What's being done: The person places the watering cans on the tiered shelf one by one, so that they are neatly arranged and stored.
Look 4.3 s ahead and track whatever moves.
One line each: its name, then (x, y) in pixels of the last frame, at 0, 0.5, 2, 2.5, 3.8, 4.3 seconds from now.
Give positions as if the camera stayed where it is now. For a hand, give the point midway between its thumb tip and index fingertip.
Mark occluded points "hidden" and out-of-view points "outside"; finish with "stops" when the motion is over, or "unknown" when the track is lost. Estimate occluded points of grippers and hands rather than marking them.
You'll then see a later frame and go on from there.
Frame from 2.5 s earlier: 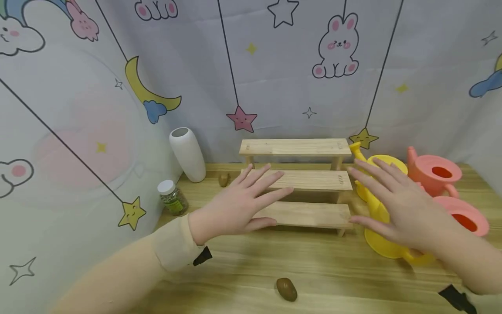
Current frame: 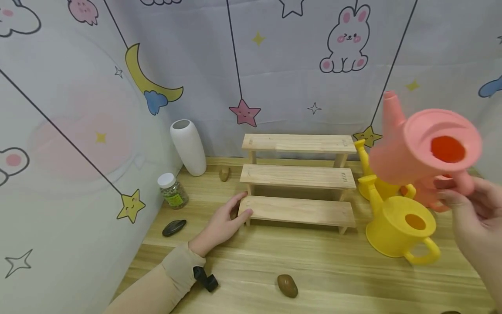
pink watering can: (424, 150) (315, 134) (269, 122) stops
right hand: (427, 180) (335, 149) (286, 125) (299, 120) (413, 208) (419, 232)

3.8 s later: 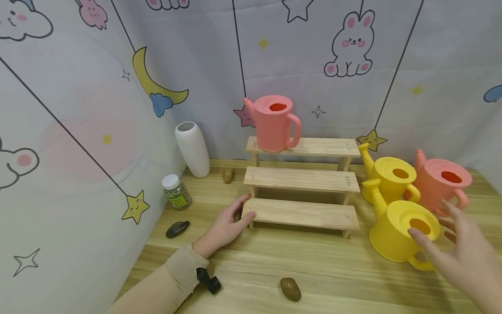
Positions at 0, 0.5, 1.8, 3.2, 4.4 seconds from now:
yellow watering can: (402, 231) (404, 232) (427, 210) (378, 151) (334, 128)
right hand: (418, 212) (424, 237) (444, 237) (395, 181) (352, 139)

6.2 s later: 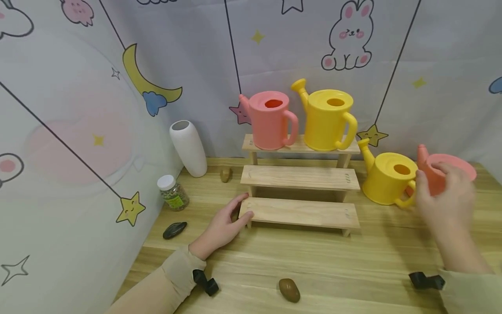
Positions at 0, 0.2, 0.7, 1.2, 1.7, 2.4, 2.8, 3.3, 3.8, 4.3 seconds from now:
pink watering can: (443, 172) (443, 172) (443, 172) (442, 181) (461, 161) (424, 148) (391, 155) (359, 161) (309, 156) (283, 156)
right hand: (426, 168) (434, 171) (463, 186) (463, 196) (470, 182) (434, 174) (410, 180) (379, 190) (326, 180) (303, 174)

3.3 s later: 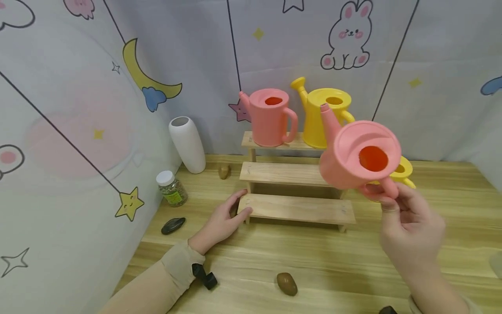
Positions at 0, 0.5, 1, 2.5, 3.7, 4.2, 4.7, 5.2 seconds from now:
pink watering can: (358, 156) (309, 151) (283, 152) (285, 156) (283, 160) stops
right hand: (376, 186) (325, 177) (302, 170) (304, 164) (324, 160) (398, 164) (407, 181) (401, 189)

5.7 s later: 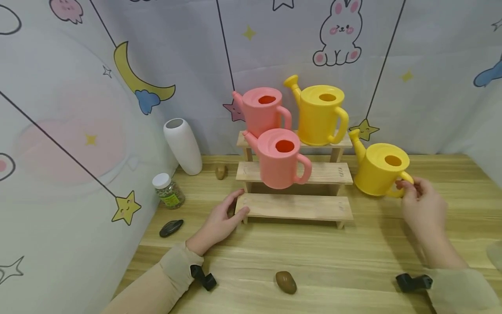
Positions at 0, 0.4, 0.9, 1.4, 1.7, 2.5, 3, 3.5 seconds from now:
yellow watering can: (381, 169) (410, 143) (422, 132) (384, 147) (366, 155) (342, 166) (343, 166) hidden
right hand: (403, 180) (428, 162) (442, 159) (411, 168) (394, 172) (363, 181) (363, 181) unknown

